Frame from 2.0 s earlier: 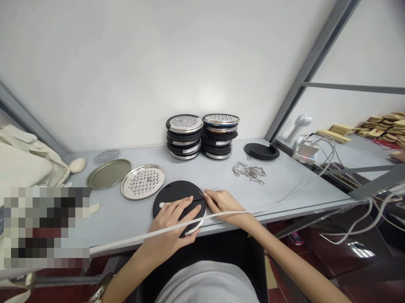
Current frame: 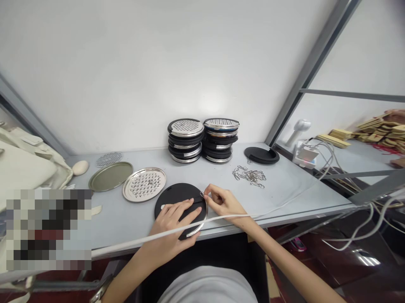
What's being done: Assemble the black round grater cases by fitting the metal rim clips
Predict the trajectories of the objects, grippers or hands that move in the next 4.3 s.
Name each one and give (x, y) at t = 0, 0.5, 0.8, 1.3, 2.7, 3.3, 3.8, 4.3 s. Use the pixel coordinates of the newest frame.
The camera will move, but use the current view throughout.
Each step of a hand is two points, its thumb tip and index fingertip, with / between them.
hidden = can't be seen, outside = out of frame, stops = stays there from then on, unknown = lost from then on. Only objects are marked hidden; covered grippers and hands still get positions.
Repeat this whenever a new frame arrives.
right hand: (205, 197)/(207, 200) (205, 195)/(205, 196) (204, 195)/(201, 189) (202, 199)/(199, 191) (205, 203)/(199, 192) stops

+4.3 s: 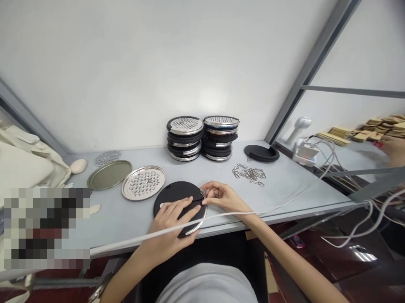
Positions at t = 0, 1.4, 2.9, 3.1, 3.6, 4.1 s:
right hand: (203, 203)/(200, 190) (204, 195)/(205, 195) (202, 190)/(201, 190) (203, 191)/(203, 189) (204, 195)/(201, 188) (203, 196)/(199, 189)

